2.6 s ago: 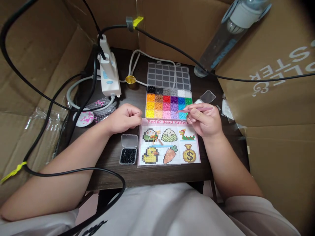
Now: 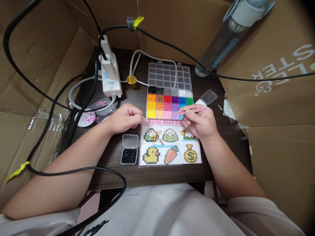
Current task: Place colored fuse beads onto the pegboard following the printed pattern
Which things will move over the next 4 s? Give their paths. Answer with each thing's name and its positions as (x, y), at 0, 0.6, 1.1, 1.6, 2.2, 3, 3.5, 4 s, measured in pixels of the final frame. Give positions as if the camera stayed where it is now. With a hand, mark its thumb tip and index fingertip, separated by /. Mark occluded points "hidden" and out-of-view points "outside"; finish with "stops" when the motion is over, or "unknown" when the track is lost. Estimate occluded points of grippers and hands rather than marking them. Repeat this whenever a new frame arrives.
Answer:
pink tweezers: (192, 111) (204, 148) (194, 148) (195, 146) (196, 149) (195, 148) (219, 143) (180, 134)
right hand: (184, 111)/(182, 111) (195, 146)/(195, 140) (189, 146)/(189, 147) (190, 146)/(190, 148) (189, 148)/(191, 147) (190, 146)/(191, 148) (210, 140)/(216, 142) (174, 133)/(169, 127)

